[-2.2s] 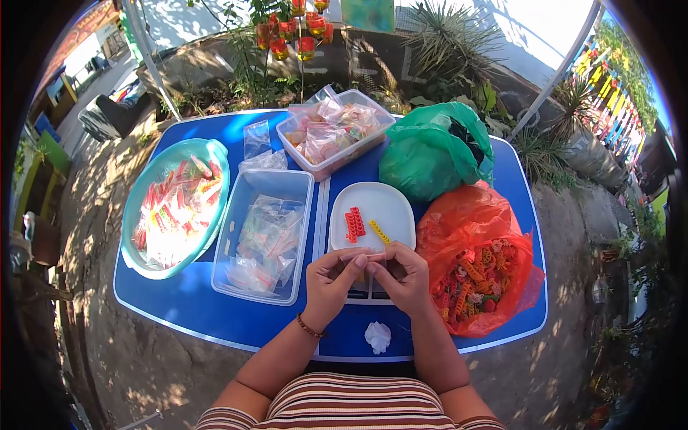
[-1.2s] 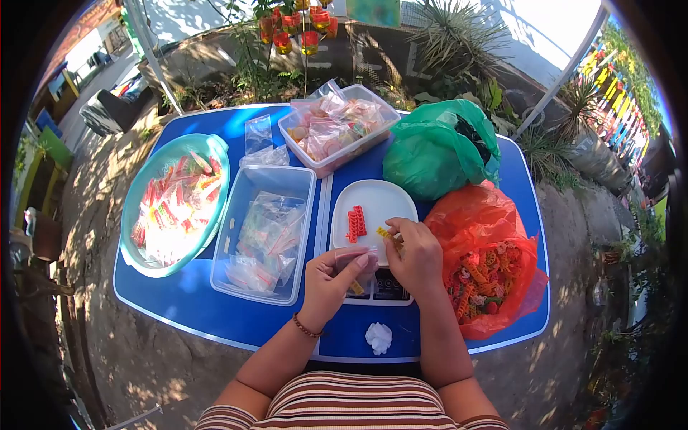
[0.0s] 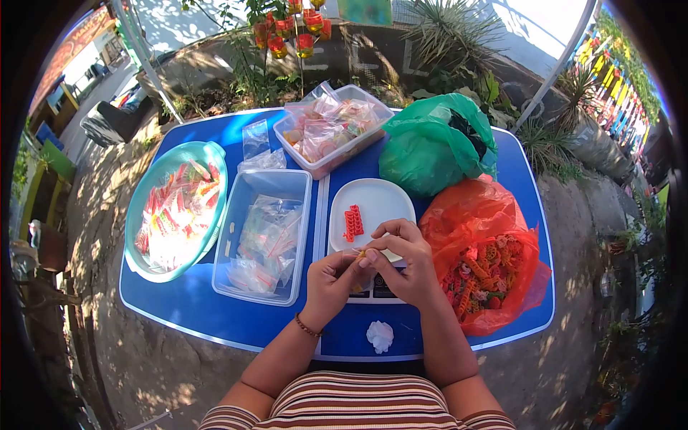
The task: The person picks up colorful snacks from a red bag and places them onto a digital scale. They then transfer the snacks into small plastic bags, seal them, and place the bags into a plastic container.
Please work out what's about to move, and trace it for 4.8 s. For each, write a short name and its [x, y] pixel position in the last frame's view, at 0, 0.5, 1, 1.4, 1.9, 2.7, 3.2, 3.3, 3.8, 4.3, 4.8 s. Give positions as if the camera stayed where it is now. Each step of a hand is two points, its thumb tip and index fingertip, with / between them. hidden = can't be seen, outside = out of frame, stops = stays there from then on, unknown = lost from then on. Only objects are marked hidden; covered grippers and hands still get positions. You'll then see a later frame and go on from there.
small clear zip bag: [360, 275] [360, 278] [379, 248] [368, 266] [339, 250] [352, 269] [366, 273] [367, 276] [357, 272] [357, 261] [355, 268]
yellow lattice snack stick: [362, 256] [352, 267] [378, 240] [366, 250] [351, 265] hidden hidden hidden hidden hidden hidden
red lattice snack stick: [349, 226] [349, 226] [349, 226] [349, 226] [349, 226] [383, 243] [383, 261] [385, 258] [359, 275] stops
red lattice snack stick: [357, 219] [357, 219] [357, 219] [357, 219] [357, 219] [383, 221] [383, 242] [380, 246] [383, 242] [385, 239] [376, 245]
left hand: [364, 261]/[369, 255] [343, 251]/[371, 252] [361, 262]/[360, 252] [360, 259]/[369, 257] [325, 242]/[337, 233] [363, 261]/[361, 255] [378, 275]/[378, 265] [378, 275]/[379, 267] [357, 256]/[365, 254] [354, 252]/[363, 249] [367, 264]/[358, 250]
right hand: [367, 259]/[367, 250] [365, 266]/[357, 250] [390, 235]/[397, 228] [378, 249]/[377, 237] [375, 242]/[369, 222] [395, 229]/[392, 221] [395, 252]/[385, 251] [389, 258]/[386, 252] [370, 274]/[372, 265] [396, 243]/[389, 229] [397, 239]/[390, 227]

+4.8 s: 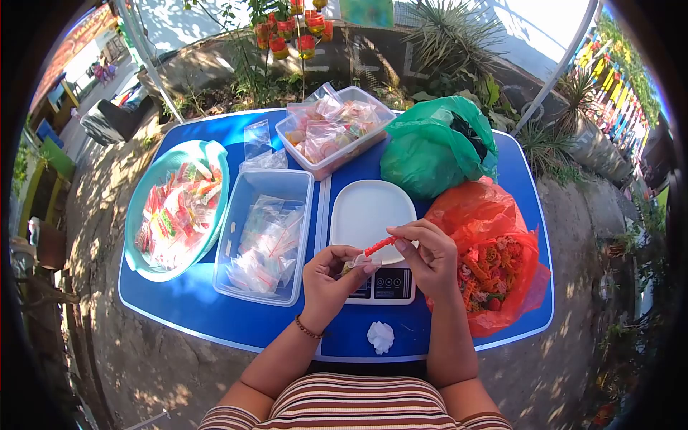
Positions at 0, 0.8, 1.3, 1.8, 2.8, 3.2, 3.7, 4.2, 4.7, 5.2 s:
small clear zip bag: [357, 269] [365, 269] [364, 272] [358, 267] [360, 270] [349, 316] [221, 366] [147, 272] hidden hidden
red lattice snack stick: [378, 246] [376, 255] [372, 252] [359, 253] hidden hidden hidden hidden hidden hidden
left hand: [368, 265]/[360, 251] [356, 254]/[366, 251] [356, 252]/[367, 248] [348, 249]/[362, 244] [351, 257]/[353, 255] [331, 303]/[326, 304] [219, 364]/[212, 364] [154, 288]/[144, 278] [287, 298]/[278, 274] [476, 294]/[490, 282]
right hand: [399, 240]/[392, 228] [388, 249]/[390, 241] [385, 245]/[388, 243] [370, 255]/[374, 247] [379, 265]/[383, 262] [354, 306]/[355, 300] [231, 368]/[222, 363] [156, 275]/[147, 267] [304, 278]/[300, 258] [505, 300]/[512, 291]

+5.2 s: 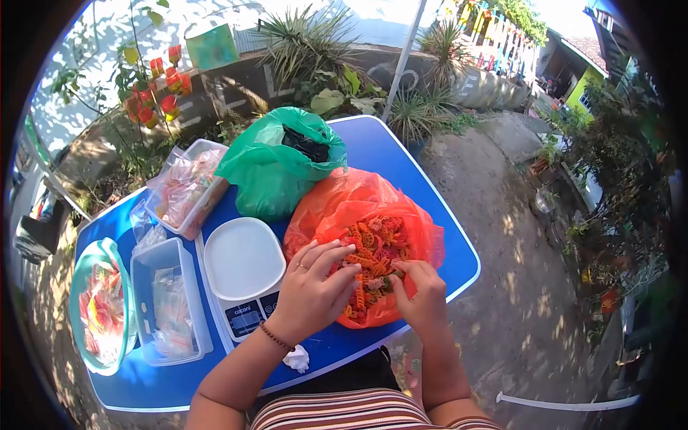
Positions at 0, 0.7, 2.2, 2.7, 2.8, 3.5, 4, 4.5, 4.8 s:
red plastic bag of snacks: [365, 243] [372, 233] [363, 231] [365, 220] [365, 220] [360, 227] [362, 234] stops
white lattice snack stick: hidden hidden [386, 228] [386, 228] [386, 228] [386, 228] [386, 228] [398, 239] [404, 244]
left hand: [351, 288]/[358, 271] [329, 201]/[349, 176] [320, 214]/[323, 173] [330, 214]/[319, 214] [325, 211]/[319, 211] [303, 186]/[312, 179] [305, 215]/[315, 203] [338, 221]/[341, 215] [335, 231]/[333, 219]
right hand: [395, 278]/[398, 267] [399, 241]/[407, 217] [361, 193]/[366, 186] [364, 190]/[369, 177] [349, 193]/[354, 182] [364, 194]/[362, 179] [394, 211]/[393, 190] [387, 236]/[379, 228] [403, 234]/[409, 232]

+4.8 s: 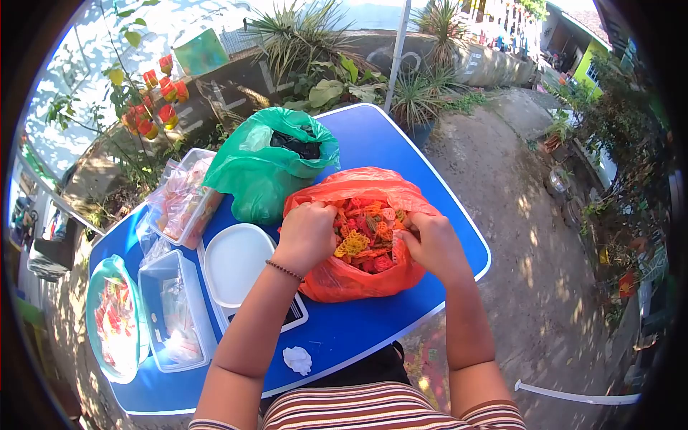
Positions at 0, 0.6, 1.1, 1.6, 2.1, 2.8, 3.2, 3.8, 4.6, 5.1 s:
green lattice snack stick: hidden [325, 203] [291, 254] [234, 284] [224, 277] stops
red lattice snack stick: hidden [315, 199] [281, 236] [228, 265] [236, 266] stops
orange lattice snack stick: hidden [394, 222] [357, 235] [245, 252] [239, 260] stops
white lattice snack stick: [397, 246] [363, 255] [333, 262] [279, 272] [243, 278] stops
left hand: [330, 231]/[327, 219] [324, 211]/[321, 198] [284, 250]/[285, 235] [229, 271]/[223, 257] [203, 286]/[195, 275] [169, 324]/[174, 298] [168, 322]/[173, 297] [147, 317]/[141, 312] [150, 342]/[143, 337] [164, 341]/[156, 334]
right hand: [401, 231]/[408, 227] [386, 243]/[394, 236] [339, 244]/[340, 245] [238, 265]/[244, 254] [255, 261]/[250, 251] [257, 267]/[250, 261] [257, 264]/[250, 260] [226, 292]/[215, 288] [171, 312]/[169, 308] [191, 312]/[187, 309]

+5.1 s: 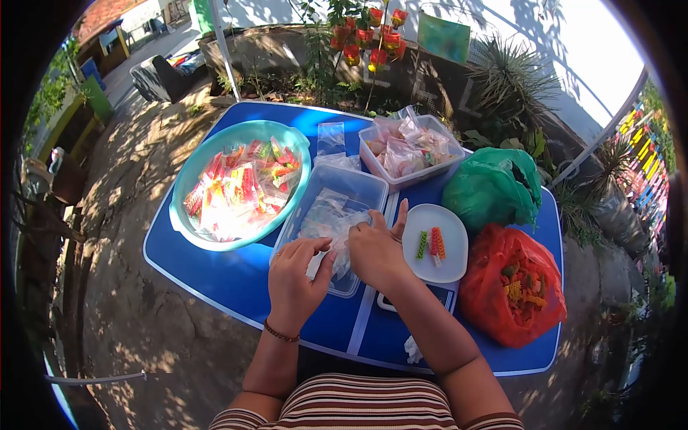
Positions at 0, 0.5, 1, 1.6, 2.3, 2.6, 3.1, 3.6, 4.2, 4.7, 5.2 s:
red lattice snack stick: [433, 243] [433, 243] [433, 243] [441, 238] [442, 265] [428, 273] [412, 280] [409, 280] hidden hidden [407, 290]
orange lattice snack stick: [440, 242] [440, 242] [440, 242] [440, 242] [440, 242] [440, 242] [437, 244] [437, 245] [451, 256] [449, 268] [415, 287]
small clear zip bag: [344, 245] [362, 253] [429, 250] [427, 270] [425, 282] [425, 282] [418, 272] [416, 273] [419, 277] [423, 282] [423, 283]
left hand: [331, 254]/[327, 242] [358, 248]/[360, 229] [425, 240]/[426, 232] [426, 258]/[425, 249] [435, 278]/[432, 269] [433, 271]/[434, 271] [423, 253]/[428, 254] [424, 255]/[426, 250] [431, 272]/[425, 260] [436, 273]/[433, 266] [426, 259]/[428, 259]
right hand: [359, 245]/[351, 238] [381, 257]/[380, 246] [455, 250]/[458, 240] [455, 247]/[454, 241] [457, 260]/[460, 258] [443, 268]/[447, 262] [454, 255]/[455, 247] [452, 255]/[453, 249] [469, 254]/[467, 248] [456, 263]/[456, 257] [445, 273]/[443, 266]

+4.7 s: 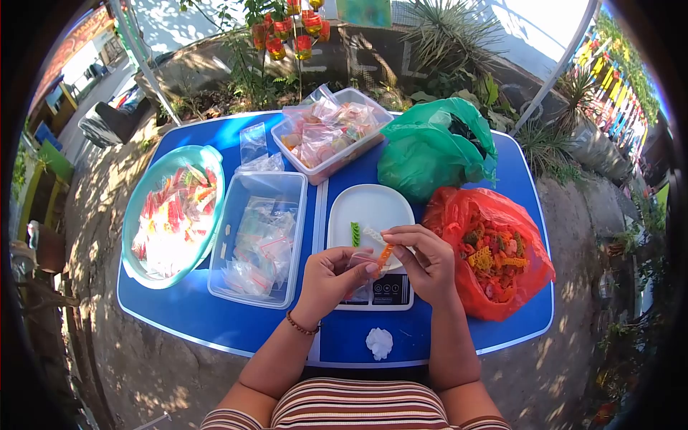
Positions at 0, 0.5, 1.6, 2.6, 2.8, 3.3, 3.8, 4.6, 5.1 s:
green lattice snack stick: [355, 234] [355, 234] [355, 234] [357, 239] [378, 232] [405, 235] [385, 245] [352, 278] [359, 322]
orange lattice snack stick: [385, 256] [355, 282] hidden [333, 254] [345, 248] [359, 284] [361, 282] [365, 280] [376, 328]
white lattice snack stick: [372, 233] [372, 233] [382, 239] [342, 247] [352, 241] [369, 284] [371, 282] [374, 278] hidden
small clear zip bag: [360, 276] [358, 279] [355, 268] [327, 243] [338, 239] [363, 274] [374, 270] [364, 272] [374, 311]
left hand: [371, 264]/[371, 255] [357, 251]/[363, 249] [369, 258]/[364, 248] [319, 250]/[318, 213] [330, 244]/[324, 212] [365, 257]/[364, 242] [376, 269]/[373, 250] [351, 255]/[357, 246] [354, 301]/[356, 299]
right hand: [393, 248]/[388, 242] [379, 264]/[375, 256] [396, 238]/[404, 227] [366, 246]/[356, 230] [368, 250]/[367, 237] [410, 232]/[420, 220] [387, 245]/[400, 234] [378, 255]/[382, 251] [395, 302]/[401, 303]

